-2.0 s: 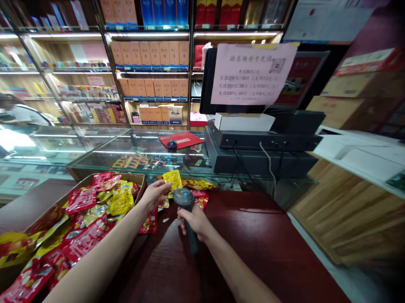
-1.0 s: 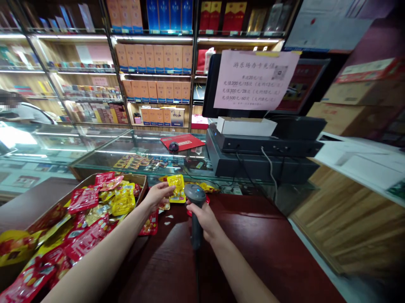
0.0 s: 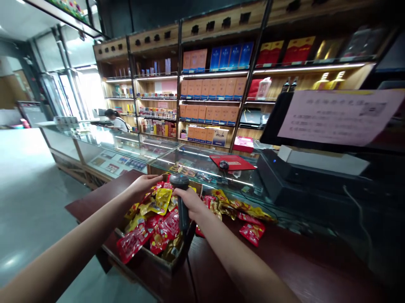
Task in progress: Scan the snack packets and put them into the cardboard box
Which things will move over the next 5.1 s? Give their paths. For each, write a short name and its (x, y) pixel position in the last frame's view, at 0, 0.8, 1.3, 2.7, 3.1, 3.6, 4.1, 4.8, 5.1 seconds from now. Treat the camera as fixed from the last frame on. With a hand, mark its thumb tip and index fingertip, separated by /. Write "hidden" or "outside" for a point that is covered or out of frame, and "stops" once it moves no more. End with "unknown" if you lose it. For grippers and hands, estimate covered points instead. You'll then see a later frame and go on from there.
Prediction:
gray handheld barcode scanner: (182, 199) (228, 234) (259, 233) (270, 241) (247, 214) (198, 196) (279, 231) (285, 246) (287, 243)
red snack packet: (200, 230) (209, 224) (227, 212) (239, 220) (217, 201) (174, 192) stops
red snack packet: (252, 232) (252, 232) (252, 232) (252, 232) (252, 232) (252, 232) (252, 232) (258, 231) (260, 230)
left hand: (166, 177)/(166, 178) (219, 216)/(219, 215) (240, 209)/(239, 211) (251, 220)/(248, 213) (226, 185)/(227, 187) (181, 166)/(182, 167) (255, 202)/(252, 204) (269, 227)/(267, 233) (265, 225)/(258, 224)
right hand: (173, 193)/(175, 193) (222, 225)/(222, 225) (252, 226)/(249, 223) (259, 231)/(258, 231) (235, 207)/(234, 203) (189, 191)/(188, 187) (269, 218)/(267, 215) (278, 235)/(275, 233) (276, 231)/(274, 229)

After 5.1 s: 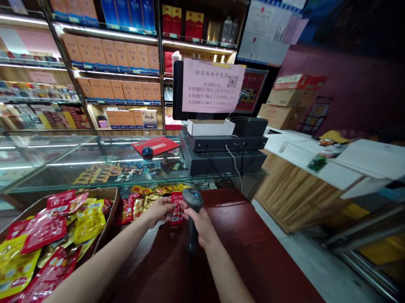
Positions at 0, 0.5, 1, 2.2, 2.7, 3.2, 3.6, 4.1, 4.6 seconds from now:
gray handheld barcode scanner: (192, 215) (183, 236) (181, 236) (62, 212) (144, 208) (154, 216) (157, 218) (166, 230) (163, 237)
red snack packet: (178, 209) (171, 194) (170, 194) (33, 204) (26, 248) stops
gold foil snack packet: hidden hidden hidden hidden (126, 217) (138, 209) (145, 204) stops
left hand: (179, 204)/(176, 204) (169, 194)/(165, 193) (169, 193)/(165, 192) (35, 181)/(56, 182) (125, 189)/(129, 189) unknown
right hand: (184, 209)/(183, 206) (171, 234)/(172, 235) (170, 233)/(172, 235) (32, 214)/(40, 208) (130, 204)/(131, 200) (145, 212)/(147, 211) (149, 211)/(149, 209) (155, 226)/(156, 227) (152, 233)/(154, 240)

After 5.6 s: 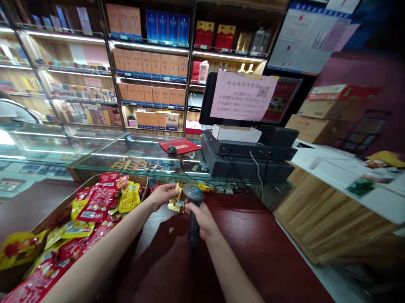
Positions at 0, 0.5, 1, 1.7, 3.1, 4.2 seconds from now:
gray handheld barcode scanner: (194, 210) (136, 187) (152, 192) (194, 202) (194, 242) (198, 209)
gold foil snack packet: (178, 199) (120, 185) (125, 184) (100, 192) stops
gold foil snack packet: hidden hidden hidden (181, 192) (177, 210) (177, 208)
left hand: (182, 191)/(183, 188) (122, 171)/(126, 170) (139, 175)/(141, 169) (176, 190)/(176, 187) (185, 207)/(181, 203) (185, 198)/(180, 193)
right hand: (186, 204)/(185, 201) (123, 183)/(123, 180) (141, 189)/(140, 186) (188, 196)/(188, 194) (184, 233)/(183, 234) (189, 203)/(189, 199)

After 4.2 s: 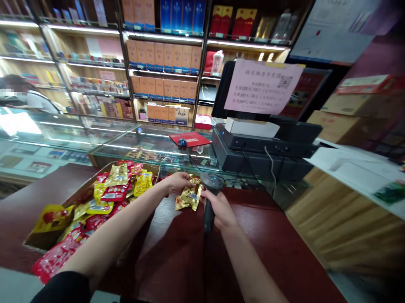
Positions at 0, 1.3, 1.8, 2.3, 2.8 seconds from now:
gray handheld barcode scanner: (209, 198) (209, 211) (221, 206) (216, 216) (214, 220)
gold foil snack packet: (189, 195) (122, 219) stops
gold foil snack packet: hidden (192, 202) (202, 194) (198, 187) (198, 186)
left hand: (197, 187)/(192, 183) (190, 212)/(193, 201) (204, 191)/(204, 191) (203, 188)/(201, 186) (202, 186)/(199, 184)
right hand: (201, 191)/(201, 188) (203, 203)/(202, 202) (216, 198)/(215, 193) (208, 208)/(206, 206) (205, 213)/(204, 215)

